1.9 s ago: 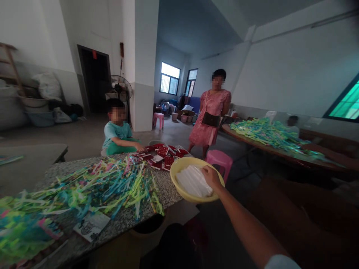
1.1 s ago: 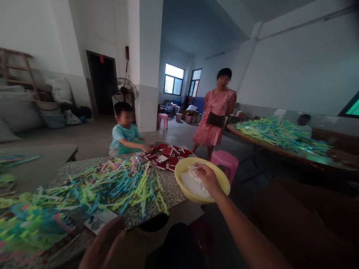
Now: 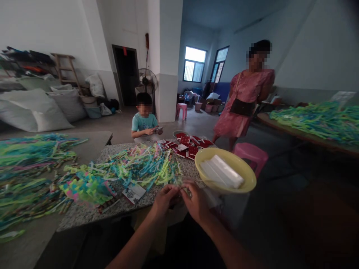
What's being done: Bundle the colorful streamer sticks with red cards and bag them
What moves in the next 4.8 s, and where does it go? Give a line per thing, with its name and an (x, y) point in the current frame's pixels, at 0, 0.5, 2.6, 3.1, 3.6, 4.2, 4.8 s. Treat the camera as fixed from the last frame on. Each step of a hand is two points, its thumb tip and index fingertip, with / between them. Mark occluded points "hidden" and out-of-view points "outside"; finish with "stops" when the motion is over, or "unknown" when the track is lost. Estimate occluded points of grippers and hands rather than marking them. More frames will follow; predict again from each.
clear plastic bag: (186, 191) (180, 198) (96, 184) (138, 189) (162, 219) (154, 243) (170, 231)
carded bundle of colorful streamer sticks: (90, 188) (90, 188) (87, 232) (130, 251) outside outside outside
left hand: (179, 187)/(176, 191) (163, 197)/(161, 197) (82, 200)/(98, 197) (128, 197)/(126, 197) (177, 202)/(175, 208) (196, 213)/(182, 219) (183, 217)/(184, 218)
right hand: (182, 190)/(182, 186) (196, 190)/(197, 191) (116, 206)/(107, 212) unknown

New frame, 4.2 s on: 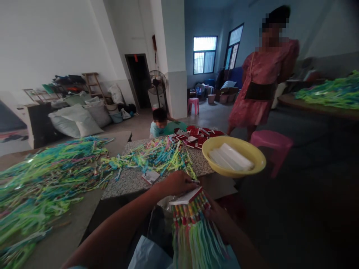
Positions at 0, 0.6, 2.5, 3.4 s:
clear plastic bag: (165, 208) (178, 202) (184, 192) (183, 195)
carded bundle of colorful streamer sticks: (194, 226) (190, 225) (188, 219) (185, 213)
left hand: (198, 186)/(187, 192) (188, 191)/(188, 192) (167, 194)/(165, 196) (171, 199)/(169, 205)
right hand: (206, 212)/(196, 190) (194, 214)/(192, 205) (190, 210)/(191, 208) (197, 202)/(193, 200)

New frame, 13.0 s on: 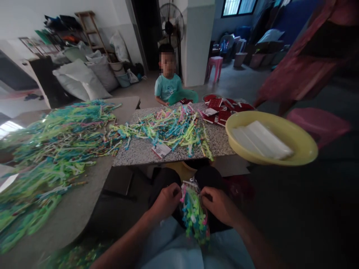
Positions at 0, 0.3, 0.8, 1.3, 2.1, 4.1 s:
clear plastic bag: (192, 203) (193, 207) (193, 209) (194, 209) (192, 209) (147, 185)
carded bundle of colorful streamer sticks: (194, 211) (195, 215) (195, 217) (196, 216) (195, 217) (135, 198)
left hand: (182, 193)/(179, 198) (184, 197)/(184, 200) (185, 199)/(184, 202) (183, 195)/(183, 198) (182, 192)/(179, 197) (40, 179)/(13, 203)
right hand: (203, 197)/(202, 202) (191, 208)/(185, 195) (189, 217)/(184, 201) (196, 215)/(192, 208) (196, 214)/(191, 206) (177, 146)/(182, 160)

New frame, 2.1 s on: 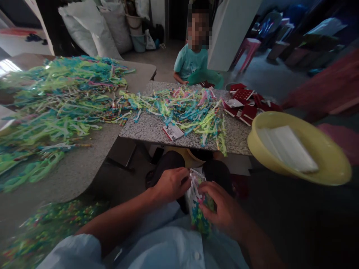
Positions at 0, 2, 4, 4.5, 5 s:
clear plastic bag: (199, 199) (181, 173) hidden hidden hidden
carded bundle of colorful streamer sticks: (200, 207) (162, 185) hidden hidden hidden
right hand: (203, 205)/(198, 196) (214, 132)/(214, 150) (177, 179)/(178, 182) (174, 176)/(176, 182) (174, 182)/(171, 177)

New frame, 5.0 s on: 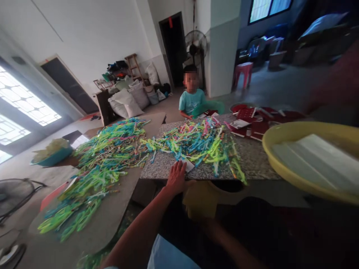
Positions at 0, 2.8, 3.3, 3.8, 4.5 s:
red card with white back: (186, 165) (176, 168) (176, 168) (176, 167) (173, 170)
left hand: (193, 184)/(187, 165) (226, 223)/(236, 218) unknown
right hand: (197, 226)/(194, 219) (228, 209)/(226, 211) unknown

